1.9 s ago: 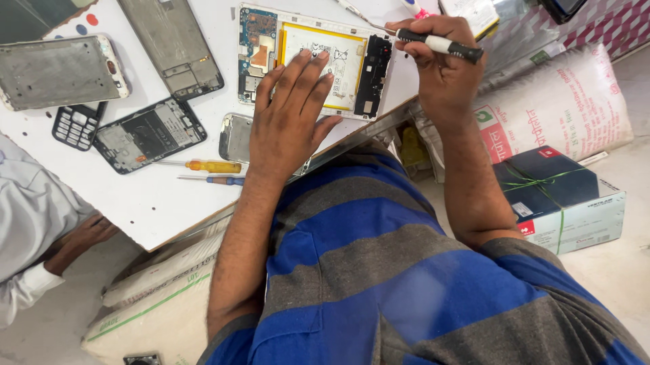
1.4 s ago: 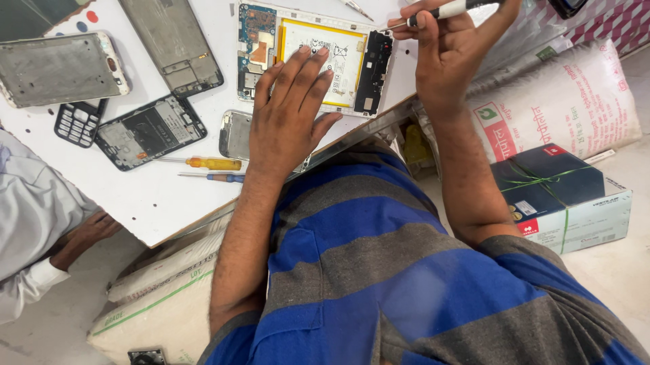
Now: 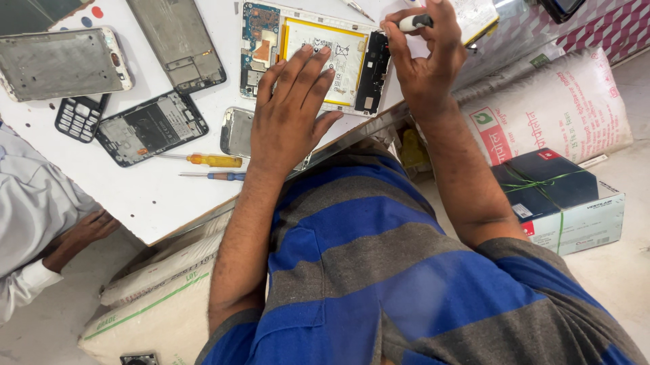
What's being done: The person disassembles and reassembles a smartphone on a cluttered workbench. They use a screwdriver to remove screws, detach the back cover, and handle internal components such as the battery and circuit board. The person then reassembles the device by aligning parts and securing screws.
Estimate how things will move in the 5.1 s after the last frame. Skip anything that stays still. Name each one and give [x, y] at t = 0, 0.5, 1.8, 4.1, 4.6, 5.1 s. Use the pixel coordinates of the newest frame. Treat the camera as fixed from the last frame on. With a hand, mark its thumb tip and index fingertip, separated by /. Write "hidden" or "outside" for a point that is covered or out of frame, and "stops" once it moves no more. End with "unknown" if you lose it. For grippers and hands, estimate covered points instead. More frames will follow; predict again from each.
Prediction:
left hand: [341, 118]/[329, 75] [341, 117]/[329, 74] [340, 115]/[329, 73] [336, 125]/[329, 85] [364, 212]/[368, 199] [366, 223]/[365, 216]

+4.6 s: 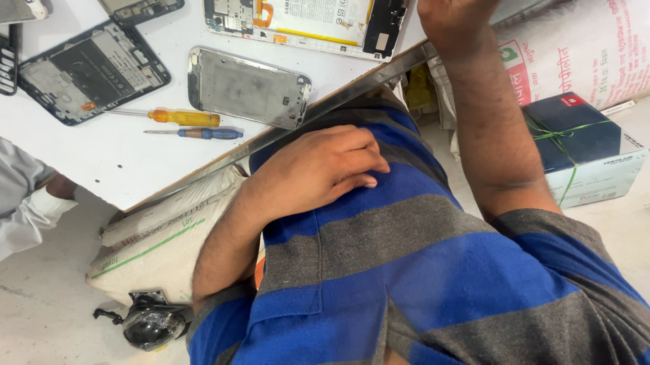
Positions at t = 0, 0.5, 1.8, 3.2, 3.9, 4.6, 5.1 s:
left hand: [376, 189]/[383, 173] [377, 199]/[376, 189] [323, 145]/[317, 146] [257, 84]/[230, 64] [256, 84]/[235, 67] [255, 82]/[240, 68] [264, 91]/[256, 73]

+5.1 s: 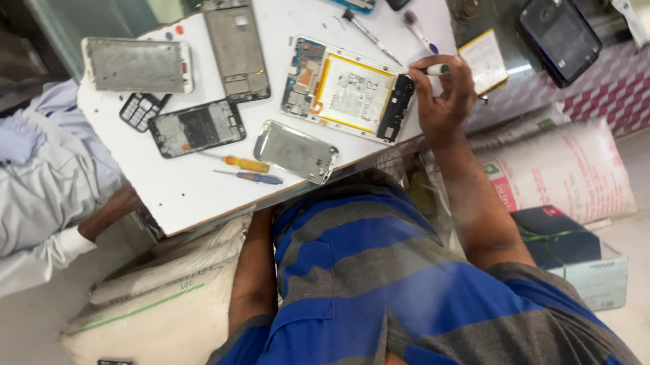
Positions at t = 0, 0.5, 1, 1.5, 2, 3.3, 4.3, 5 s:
black and white precision screwdriver: [433, 70] [436, 68] [425, 67] [431, 62] [435, 66] [455, 78] [462, 76] [474, 77]
left hand: [289, 171]/[284, 158] [293, 182]/[291, 172] [302, 226]/[290, 230] [380, 133]/[378, 94] [385, 131]/[378, 93] [248, 116]/[242, 115] unknown
right hand: [415, 67]/[449, 53] [419, 73]/[450, 52] [419, 69]/[437, 52] [417, 65]/[447, 46] [417, 71]/[456, 50] [450, 74]/[476, 74] [461, 72]/[478, 71] [453, 75]/[469, 70]

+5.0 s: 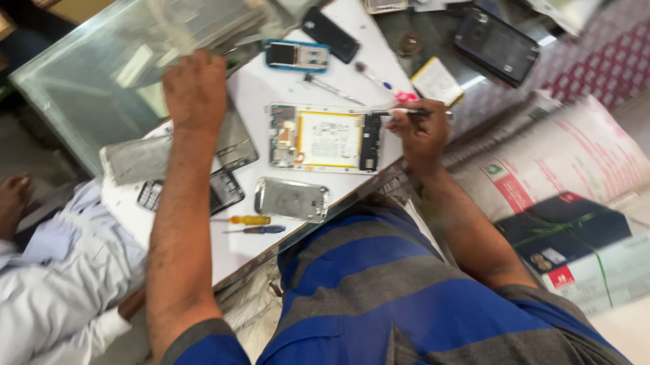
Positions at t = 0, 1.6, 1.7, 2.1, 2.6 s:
black and white precision screwdriver: [416, 112] [409, 102] [403, 102] [397, 97] [399, 93]
right hand: [398, 113]/[411, 107] [410, 95]/[418, 93] [407, 94]/[412, 91] [410, 92]/[410, 84] [414, 85]/[411, 79]

